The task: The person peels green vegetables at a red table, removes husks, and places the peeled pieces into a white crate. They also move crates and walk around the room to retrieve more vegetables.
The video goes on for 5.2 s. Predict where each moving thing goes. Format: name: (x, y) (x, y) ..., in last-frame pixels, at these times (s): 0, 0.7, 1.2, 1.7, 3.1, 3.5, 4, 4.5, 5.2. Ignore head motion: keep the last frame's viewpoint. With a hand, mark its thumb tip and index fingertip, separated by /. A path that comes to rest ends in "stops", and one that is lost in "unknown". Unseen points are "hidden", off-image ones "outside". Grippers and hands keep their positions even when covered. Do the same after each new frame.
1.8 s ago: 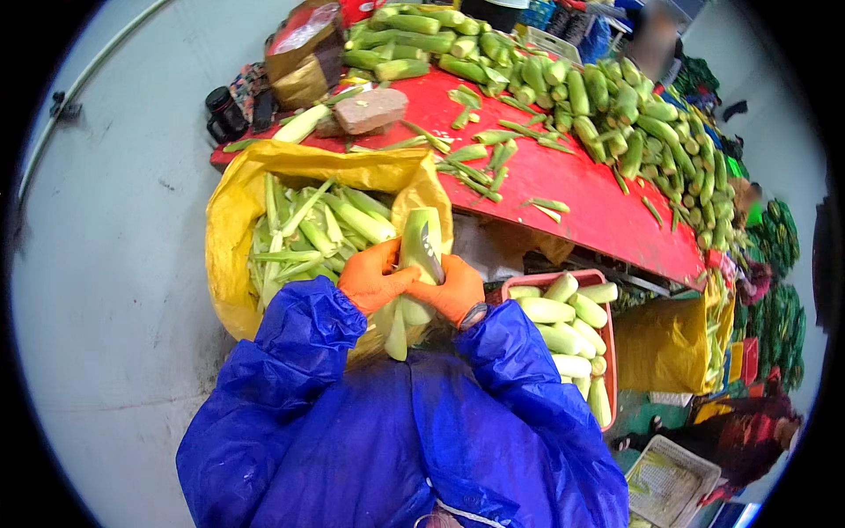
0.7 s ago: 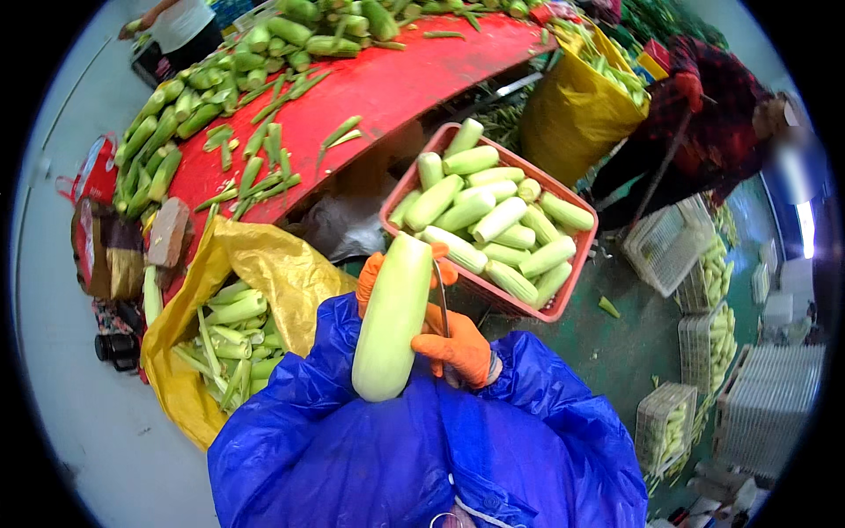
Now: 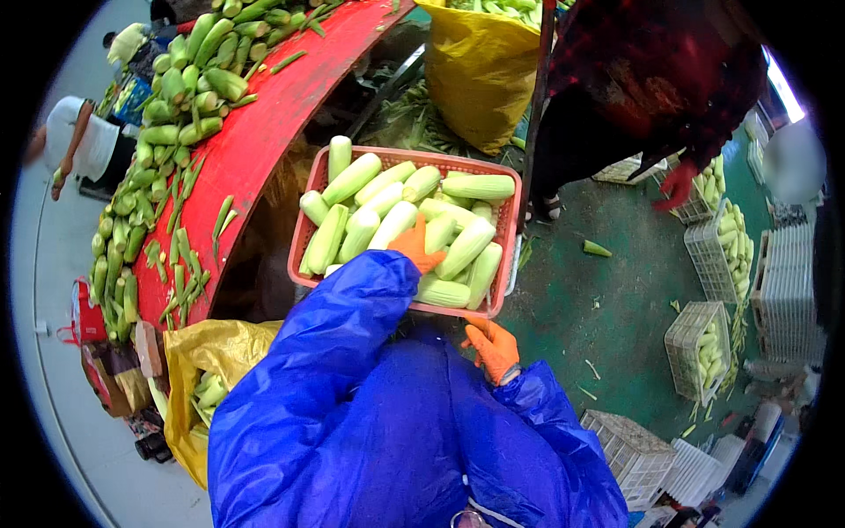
peeled corn cob: (437, 235) (437, 253) stops
red crate of peeled corn: (404, 231) (410, 233) (407, 234) (417, 240) (598, 297) (624, 311) (635, 304) stops
dirty off-white crate: (627, 455) (627, 455) (627, 455) (627, 455) (627, 455) (627, 455) (612, 470) (638, 447) (647, 466)
left hand: (442, 255)/(420, 221) (307, 210)/(320, 216) (313, 191)/(330, 209) (330, 220)/(348, 239) (532, 291)/(540, 302) (578, 303)/(581, 312) (542, 302)/(522, 309) (595, 347)/(574, 349) (553, 322)/(537, 324)
right hand: (472, 329)/(468, 321) (495, 408)/(490, 411) (466, 384)/(464, 386) (420, 401)/(414, 405) (410, 517)/(416, 511) outside (581, 518)/(572, 515) (636, 465)/(632, 458) (644, 504)/(642, 497)

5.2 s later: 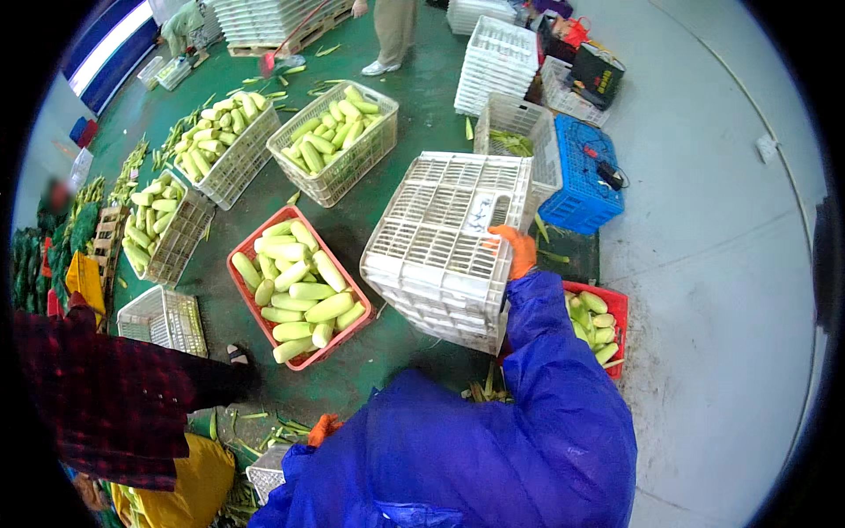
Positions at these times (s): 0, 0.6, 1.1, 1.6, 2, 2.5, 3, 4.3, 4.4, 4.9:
dirty off-white crate: (446, 248) (547, 238) (544, 230) (542, 226) (542, 226) (542, 226) (542, 226) (542, 226) (542, 226) hidden
left hand: (323, 415)/(335, 416) (327, 404)/(337, 409) (356, 370)/(364, 376) (319, 429)/(331, 431) (266, 409)/(277, 406) (270, 453)/(278, 451) (226, 452)/(232, 452) (117, 357)/(122, 361) (98, 318)/(104, 322) (91, 287)/(96, 290)
right hand: (503, 229)/(495, 230) (564, 263)/(555, 266) (546, 240)/(552, 248) (516, 264)/(513, 277) (437, 296)/(443, 312) (336, 307)/(347, 321) (221, 319)/(238, 329) (127, 268)/(136, 277) (123, 262)/(132, 271) (118, 211)/(123, 220)

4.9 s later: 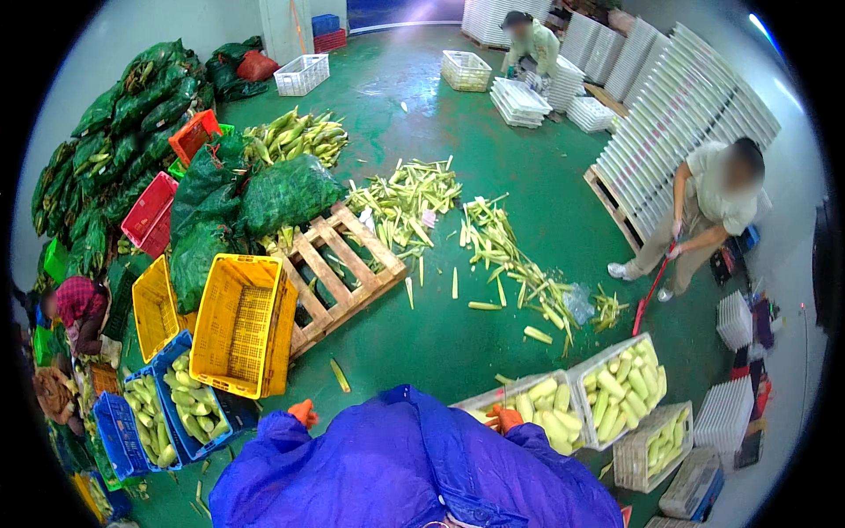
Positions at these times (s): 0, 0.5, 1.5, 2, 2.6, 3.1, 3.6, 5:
left hand: (307, 402)/(311, 409) (329, 302)/(331, 315) (374, 188)/(374, 199) (401, 99)/(399, 107) (353, 106)/(356, 108) (318, 86)/(320, 88) (328, 98)/(327, 102) (367, 75)/(372, 74)
right hand: (496, 405)/(487, 416) (490, 280)/(483, 295) (493, 181)/(489, 192) (453, 112)/(451, 122) (420, 72)/(420, 79) (388, 77)/(392, 80) (344, 59)/(348, 61) (308, 75)/(303, 79)

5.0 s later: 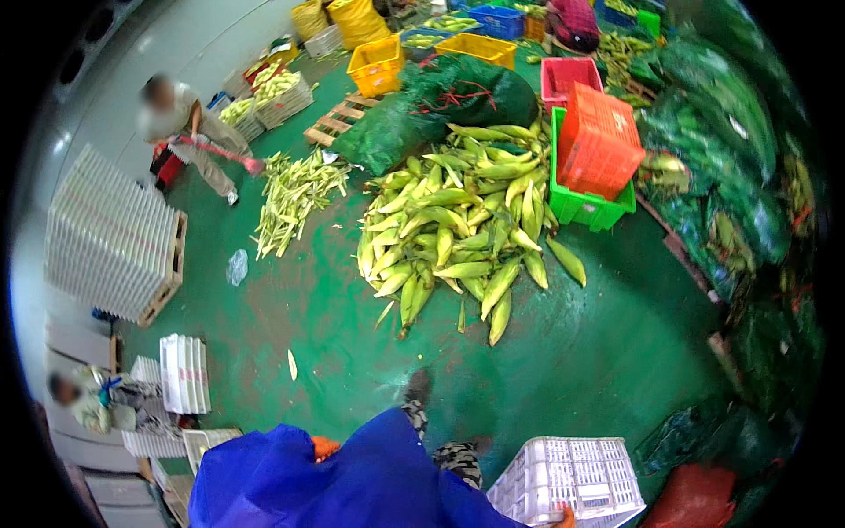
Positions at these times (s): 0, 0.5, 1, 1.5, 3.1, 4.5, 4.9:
white plastic crate: (568, 483) (503, 370) (322, 176) (259, 139) (302, 30) (309, 19) (295, 9)
left hand: (340, 449)/(337, 458) (315, 370)/(323, 379) (253, 345)/(262, 350) (246, 343)/(252, 352) (252, 170)/(254, 180) (298, 30)/(306, 33) (281, 17)/(288, 16)
right hand: (550, 514)/(563, 503) (622, 443)/(614, 416) (373, 122)/(378, 120) (280, 89)/(287, 94) outside/(315, 4) (305, 7)/(309, 10) (293, 3)/(294, 4)

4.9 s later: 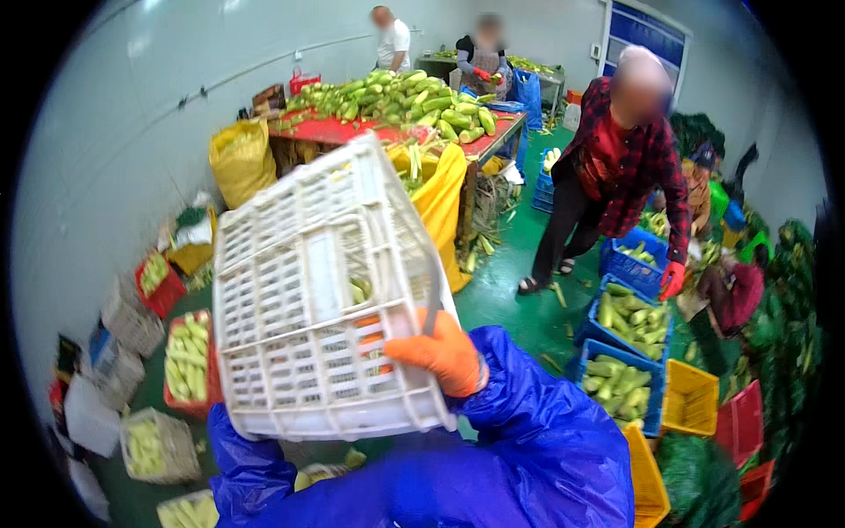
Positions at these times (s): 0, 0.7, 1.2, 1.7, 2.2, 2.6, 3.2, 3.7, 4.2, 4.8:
curved metal knife: (432, 297) (396, 139) (393, 131) hidden hidden hidden (222, 208) (214, 202) (227, 182) (238, 146)
white plastic crate: (330, 297) (352, 97) (330, 93) (182, 186) (232, 192) (271, 222) (272, 207) stops
yellow sack of husks: (243, 162) (243, 162) (243, 162) (243, 162) (243, 162) (243, 162) (243, 162) (243, 162) (243, 162) (230, 143)
left hand: (252, 338)/(285, 321) (279, 58)/(301, 63) (239, 54)/(266, 49) (159, 256)/(177, 247) (229, 257)/(237, 260) (195, 323)/(205, 336) (192, 337)/(198, 343) (177, 249)/(179, 256) (204, 155)/(206, 149) (216, 149)/(222, 149)
right hand: (391, 347)/(368, 318) (370, 140)/(376, 135) (358, 132)/(360, 119) (199, 190)/(195, 192) (237, 203)/(243, 202) (294, 269)/(299, 266) (215, 222)/(215, 231) (202, 215)/(200, 218) (213, 192)/(218, 194) (229, 150)/(236, 154)

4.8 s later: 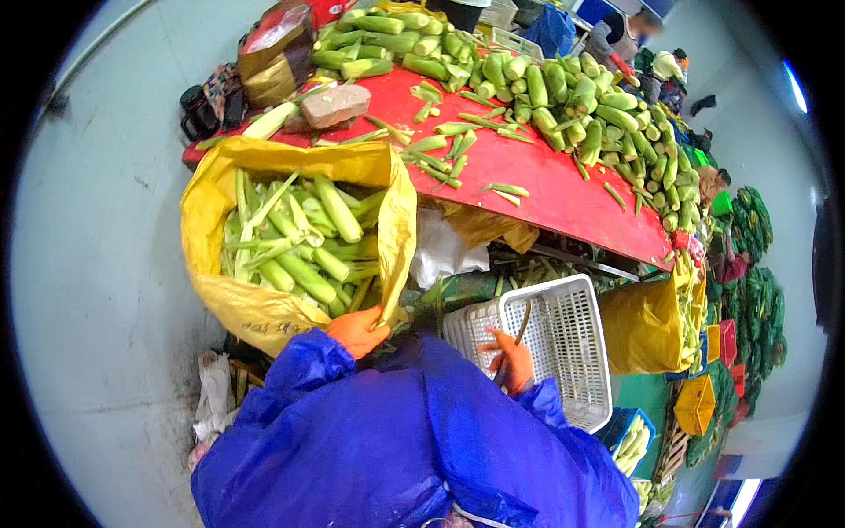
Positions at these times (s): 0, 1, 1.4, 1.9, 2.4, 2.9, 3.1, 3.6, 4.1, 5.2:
curved metal knife: (523, 323) hidden hidden hidden hidden hidden hidden (536, 51) hidden hidden
yellow sack of husks: (301, 240) (300, 113) stops
bunch of husk scraps: (438, 149) (416, 130) (313, 62) hidden hidden hidden hidden hidden hidden hidden
green unpeeled corn ear: hidden hidden hidden (546, 111) (552, 108) (539, 50) stops
green unpeeled corn ear: (366, 67) (366, 67) (366, 67) (366, 67) (366, 67) (366, 67) (366, 67) (358, 78) (400, 90) (432, 105)
green unpeeled corn ear: hidden hidden hidden (584, 94) (584, 94) (584, 94) (562, 94) (511, 133) stops
green unpeeled corn ear: hidden hidden hidden hidden (490, 70) (490, 70) (490, 70) (490, 70) (492, 92) (543, 101)
left hand: (384, 325)/(381, 307) (425, 151)/(416, 139) (321, 120)/(305, 108) (279, 175)/(266, 164) (361, 128)/(358, 122) (428, 98)/(427, 94) (423, 87)/(420, 83) (362, 83)/(342, 67) (405, 96)/(386, 87) (534, 123)/(529, 97)
right hand: (497, 339)/(492, 328) (429, 146)/(423, 153) (324, 129)/(316, 117) (527, 121)/(526, 123) (536, 146)/(554, 142) (593, 107)/(593, 114) (555, 109)/(567, 109) (529, 59)/(530, 64) (507, 80)/(506, 87) (553, 136)/(553, 151)

